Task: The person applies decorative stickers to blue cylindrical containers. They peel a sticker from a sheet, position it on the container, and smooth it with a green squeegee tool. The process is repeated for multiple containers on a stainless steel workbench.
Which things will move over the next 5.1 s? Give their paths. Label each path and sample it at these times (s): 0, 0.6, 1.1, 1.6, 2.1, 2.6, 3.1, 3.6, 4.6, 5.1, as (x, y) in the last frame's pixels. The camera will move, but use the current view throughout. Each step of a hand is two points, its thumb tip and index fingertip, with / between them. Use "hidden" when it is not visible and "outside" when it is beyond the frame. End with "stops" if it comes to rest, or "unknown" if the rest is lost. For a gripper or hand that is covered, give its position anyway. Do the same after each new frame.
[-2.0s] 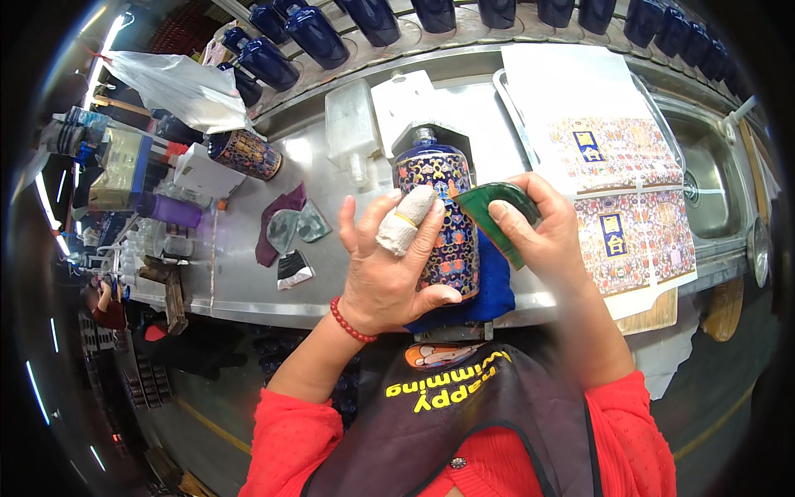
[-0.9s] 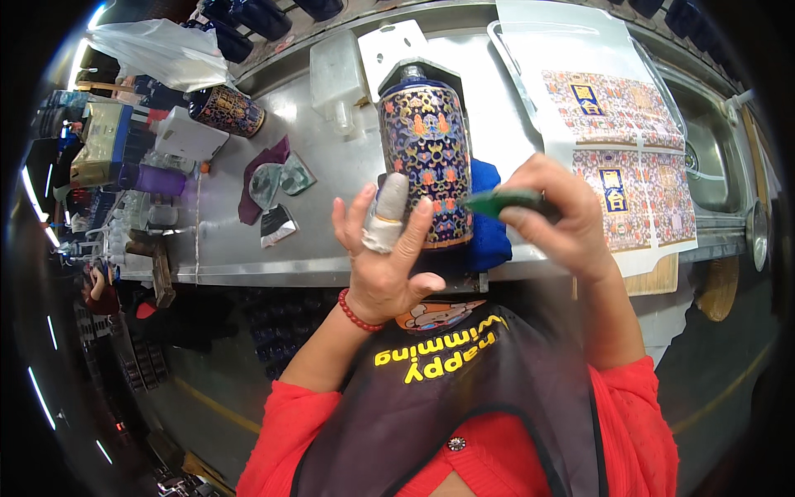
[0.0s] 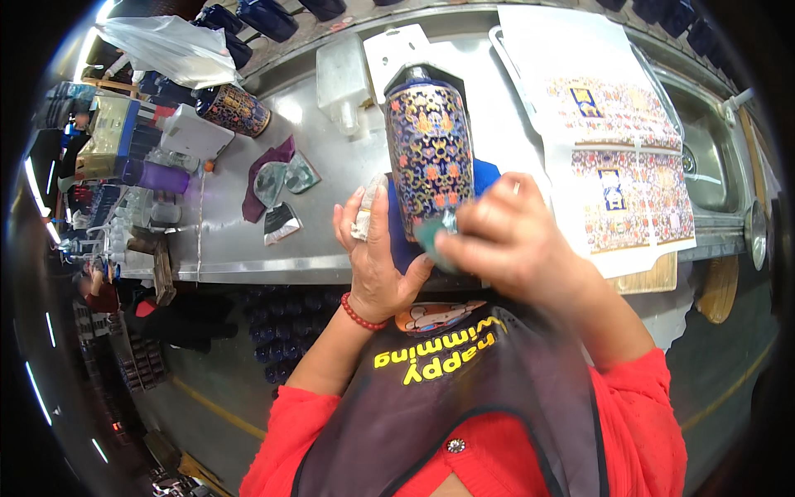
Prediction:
green squeegee: (436, 237) (465, 111) (460, 269) (471, 251) (499, 231) (437, 288) (483, 223) (494, 225) (488, 252) (457, 242)
left hand: (440, 256)/(383, 189) (446, 244)/(399, 175) (447, 233)/(397, 157) (434, 236)/(390, 150) (427, 239)/(388, 151) (433, 242)/(386, 157) (458, 243)/(409, 153) (447, 254)/(379, 164) (440, 245)/(389, 147) (445, 249)/(396, 165)
right hand: (473, 249)/(460, 241) (461, 116)/(456, 104) (485, 265)/(464, 259) (497, 260)/(481, 249) (493, 234)/(500, 217) (471, 274)/(451, 265) (485, 211)/(490, 198) (487, 217)/(493, 210) (488, 259)/(480, 243) (479, 252)/(459, 232)

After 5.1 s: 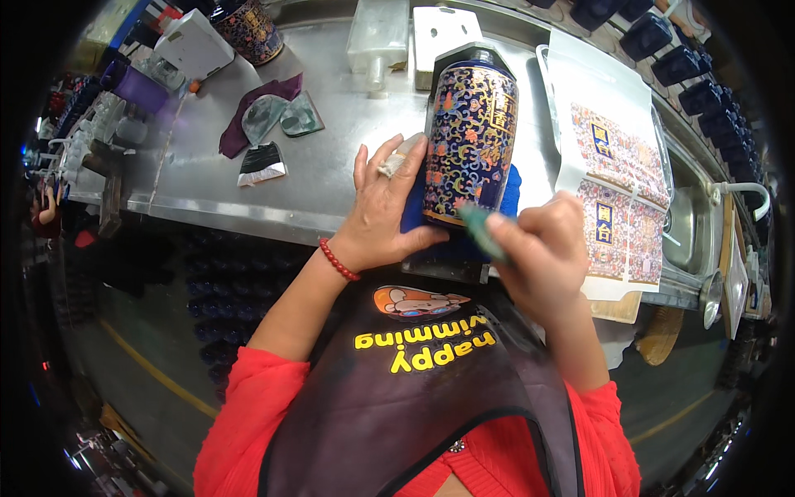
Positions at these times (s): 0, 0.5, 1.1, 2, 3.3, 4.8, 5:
green squeegee: (482, 232) (507, 237) hidden hidden (546, 155) (524, 178) (525, 178)
left hand: (449, 235)/(424, 136) (457, 239)/(436, 138) (446, 214)/(432, 136) (449, 216)/(432, 135) (506, 260)/(491, 160) (526, 167)/(474, 74) (526, 167)/(473, 74)
right hand: (496, 247)/(493, 223) (505, 253)/(503, 229) (506, 245)/(469, 213) (505, 244)/(472, 215) (538, 138)/(545, 121) (524, 160)/(527, 153) (525, 161)/(528, 154)

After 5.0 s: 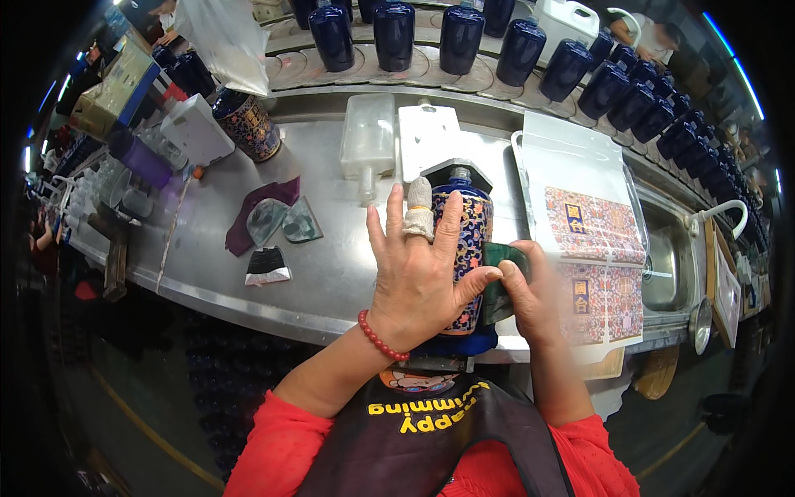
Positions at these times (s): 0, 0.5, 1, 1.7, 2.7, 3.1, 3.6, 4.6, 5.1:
green squeegee: (502, 277) (502, 277) (502, 275) (505, 278) (536, 253) (537, 254) (558, 244) hidden hidden
left hand: (500, 276)/(452, 194) (485, 278)/(424, 195) (494, 313)/(446, 213) (470, 299)/(439, 220) (317, 279)/(417, 496) (330, 308)/(383, 490) (279, 332)/(372, 475) (412, 399)/(409, 393) (355, 458)/(356, 426)
right hand: (501, 263)/(504, 253) (501, 262)/(504, 255) (501, 262)/(504, 252) (504, 263)/(508, 251) (535, 240)/(539, 224) (538, 241)/(543, 219) (568, 222)/(571, 193) (402, 329)/(387, 290) (402, 331)/(389, 287)

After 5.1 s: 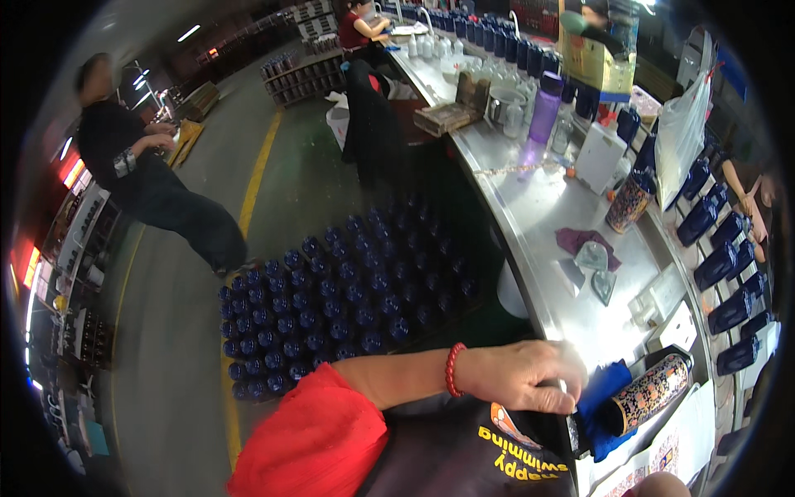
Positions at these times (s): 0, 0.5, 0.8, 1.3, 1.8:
left hand: (567, 416)/(568, 403) (566, 450)/(565, 436) (560, 437)/(561, 427) (573, 446)/(575, 437) (597, 411)/(605, 403)
right hand: (610, 393)/(625, 369) (699, 443)/(725, 410) (652, 426)/(677, 395) (649, 464)/(684, 425) (701, 442)/(731, 410)

